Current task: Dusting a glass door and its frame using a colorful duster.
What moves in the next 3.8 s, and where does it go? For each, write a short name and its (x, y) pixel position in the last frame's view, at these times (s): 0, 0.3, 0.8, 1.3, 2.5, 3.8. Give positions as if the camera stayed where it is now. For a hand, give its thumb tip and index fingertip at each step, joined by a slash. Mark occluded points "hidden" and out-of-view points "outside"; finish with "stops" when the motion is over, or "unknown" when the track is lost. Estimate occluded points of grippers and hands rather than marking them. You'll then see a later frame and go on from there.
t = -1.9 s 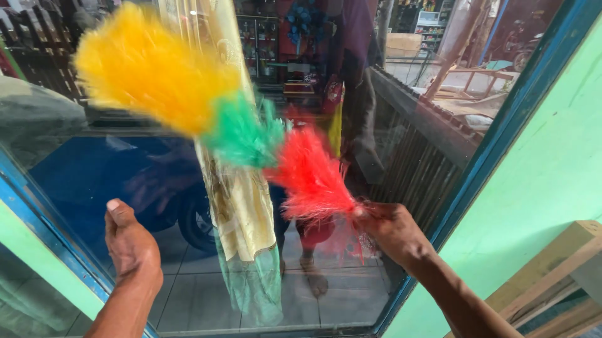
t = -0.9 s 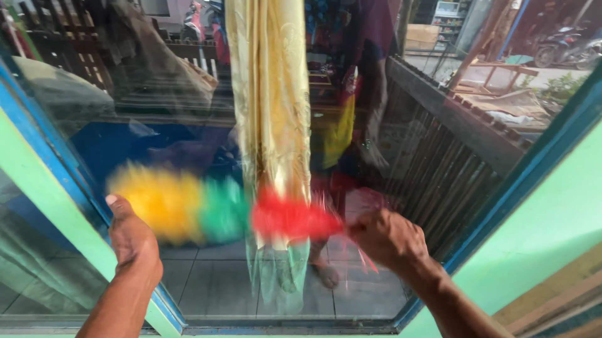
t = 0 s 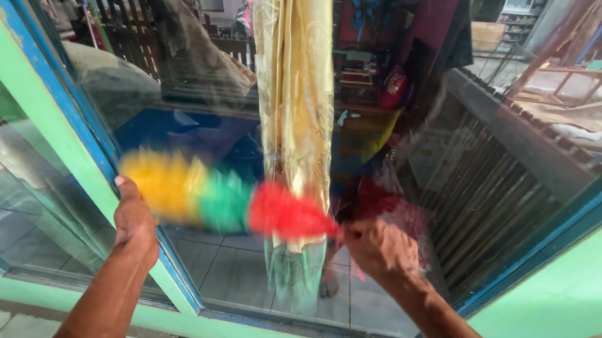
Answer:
yellow, green and red feather duster: (226, 200) (194, 106) (211, 154) (244, 145) (230, 181) (271, 251)
left hand: (122, 179)/(139, 187) (112, 193)/(128, 195) (133, 197)/(157, 198) (134, 199)/(164, 198) (106, 91)/(127, 98) (148, 121)/(158, 116)
right hand: (336, 235)/(352, 234) (328, 199)/(334, 210) (337, 209)/(352, 220) (355, 217)/(362, 213) (354, 215)/(353, 216) (359, 248)/(378, 245)

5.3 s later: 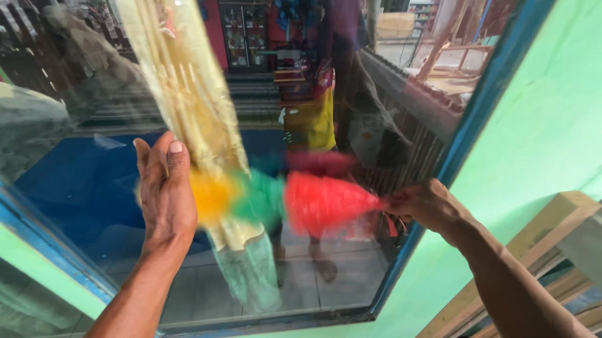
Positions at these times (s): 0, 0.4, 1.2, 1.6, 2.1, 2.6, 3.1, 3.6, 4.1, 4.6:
yellow, green and red feather duster: (263, 198) (291, 211) (391, 258) (385, 254) (366, 196) (423, 149) (340, 171) (285, 177) (271, 115) (232, 127)
left hand: (179, 149)/(174, 135) (224, 138)/(218, 129) (318, 151)/(291, 142) (331, 159)/(302, 148) (320, 150)/(280, 131) (269, 142)/(224, 123) (221, 142)/(180, 116) (163, 148)/(114, 123) (157, 156)/(108, 125) (156, 161)/(106, 129)
right hand: (387, 206)/(386, 207) (409, 205)/(413, 205) (482, 221)/(490, 228) (485, 209)/(498, 222) (478, 227)/(478, 240) (434, 248)/(423, 255) (378, 254)/(376, 261) (333, 249)/(334, 253) (307, 206)/(317, 210) (309, 199)/(304, 208)

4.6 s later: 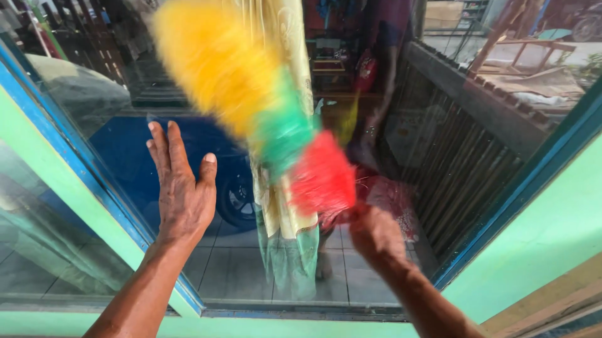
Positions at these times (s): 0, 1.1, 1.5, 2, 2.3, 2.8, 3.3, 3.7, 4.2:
yellow, green and red feather duster: (282, 130) outside (173, 10) (163, 4) (407, 32) (356, 8) (409, 83) (222, 124) (235, 181)
left hand: (211, 159)/(171, 124) (169, 134)/(116, 95) (146, 120)/(93, 77) (133, 111)/(62, 66) (131, 116)/(63, 71) (124, 121)/(64, 78) (139, 149)/(92, 105) (114, 142)/(86, 113) (94, 141)/(76, 118)
right hand: (354, 211)/(348, 219) (330, 143)/(329, 155) (281, 147)/(285, 159) (237, 136)/(248, 155) (289, 81)/(279, 102) (253, 75)/(234, 98) (290, 170)/(275, 181) (260, 219)/(269, 227) (284, 249)/(287, 258)

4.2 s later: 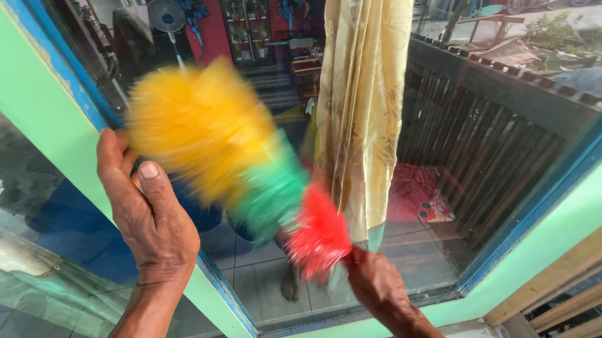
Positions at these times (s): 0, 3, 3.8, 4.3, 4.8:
yellow, green and red feather duster: (270, 188) (139, 66) (168, 19) (233, 12) (221, 13)
right hand: (345, 253)/(348, 262) (211, 154)/(207, 145) (161, 88)/(150, 95) (212, 73)/(203, 100) (207, 61)/(201, 91)

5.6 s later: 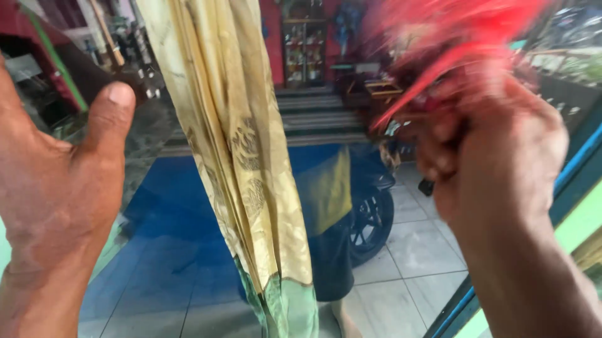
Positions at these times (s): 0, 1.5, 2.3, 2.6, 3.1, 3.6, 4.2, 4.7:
yellow, green and red feather duster: (461, 19) (24, 43) (473, 127) (218, 89) (200, 103) (165, 107) (125, 97) (112, 141)
left hand: (114, 128)/(25, 70) (129, 182)/(19, 97) (134, 199)/(25, 123) (139, 198)/(29, 125) (126, 256)/(20, 187) (109, 268)/(12, 207) (92, 264)/outside (99, 263)/outside
right hand: (471, 70)/(448, 99) (297, 154)/(279, 168) (370, 189)/(348, 210) (294, 233)/(292, 249) (280, 257)/(278, 268) (248, 268)/(247, 275) (261, 241)/(273, 228) (345, 169)/(348, 157)

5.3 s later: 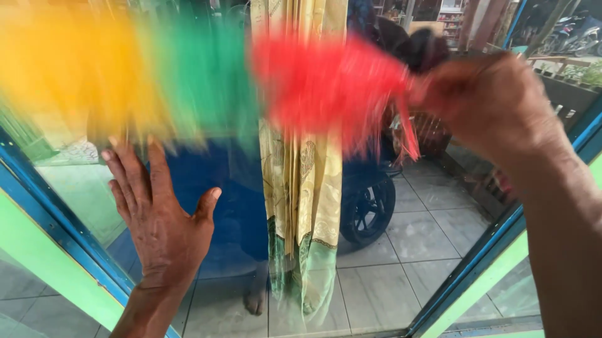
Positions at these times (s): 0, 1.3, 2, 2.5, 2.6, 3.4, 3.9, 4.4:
yellow, green and red feather duster: (202, 83) (411, 21) (128, 107) (153, 147) (173, 208) (221, 51) (188, 134) (196, 223)
left hand: (221, 191)/(154, 142) (211, 213)/(144, 169) (203, 231)/(140, 187) (200, 238)/(156, 205) (203, 244)/(165, 212) (186, 246)/(146, 214) (94, 230)/(82, 225) (55, 198)/(65, 185)
right hand: (429, 88)/(422, 83) (411, 29)/(398, 58) (348, 142)/(349, 157) (329, 177)/(337, 191) (330, 189)/(337, 199) (346, 179)/(343, 179) (328, 211)/(333, 219) (320, 244)/(329, 253)

